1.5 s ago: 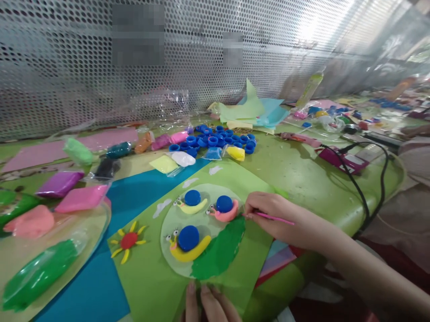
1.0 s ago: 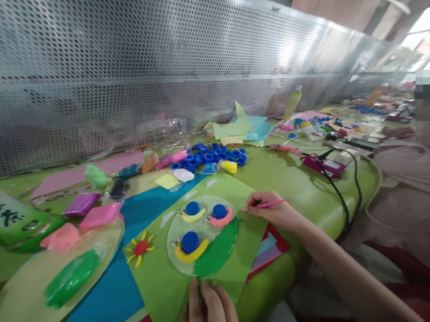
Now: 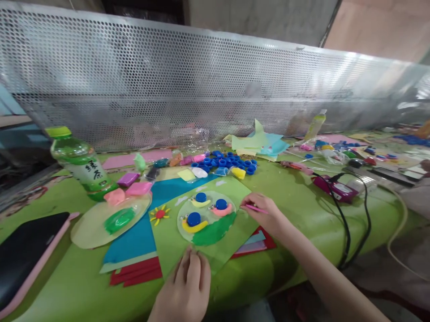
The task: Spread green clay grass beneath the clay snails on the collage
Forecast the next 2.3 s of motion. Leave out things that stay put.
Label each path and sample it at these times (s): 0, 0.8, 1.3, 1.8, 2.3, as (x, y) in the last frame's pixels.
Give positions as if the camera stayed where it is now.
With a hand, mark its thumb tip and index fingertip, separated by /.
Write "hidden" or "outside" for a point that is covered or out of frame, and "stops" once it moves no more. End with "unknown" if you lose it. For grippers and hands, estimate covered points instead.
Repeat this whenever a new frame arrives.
pink clay sculpting tool: (254, 208) (249, 220) (254, 217) (254, 239) (254, 239)
right hand: (239, 206)/(241, 209) (238, 213)/(234, 216) (245, 212)/(234, 210) (253, 237)/(232, 210) (251, 229)/(233, 207)

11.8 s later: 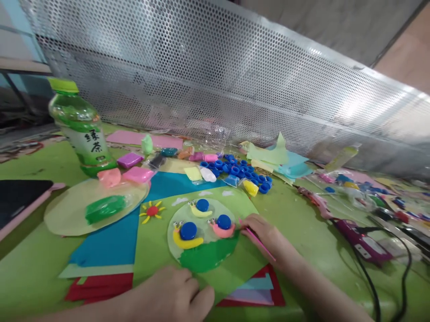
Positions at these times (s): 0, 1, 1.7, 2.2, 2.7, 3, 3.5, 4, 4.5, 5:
pink clay sculpting tool: (259, 243) (257, 239) (241, 262) (238, 262) (236, 262) (236, 263) (239, 271) (244, 283) (248, 269) (271, 277)
right hand: (243, 229)/(239, 235) (242, 228)/(243, 225) (238, 246)/(239, 235) (246, 251)/(246, 241) (236, 249)/(237, 237) (234, 252)/(237, 237) (262, 233)/(262, 226) (233, 256)/(229, 255) (243, 253)/(233, 240) (255, 252)/(243, 240)

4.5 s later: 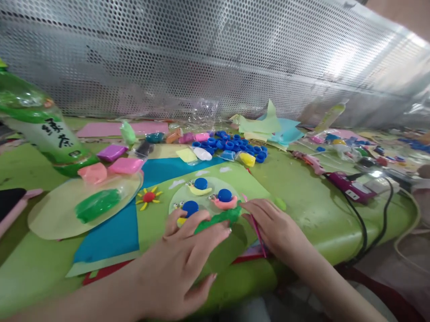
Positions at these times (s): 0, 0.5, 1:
pink clay sculpting tool: (257, 229) (279, 230) (269, 234)
left hand: (206, 266)/(228, 234) (216, 250)/(231, 213) (220, 257)/(241, 220)
right hand: (249, 217)/(238, 208) (261, 213)/(248, 205) (255, 220)/(242, 206)

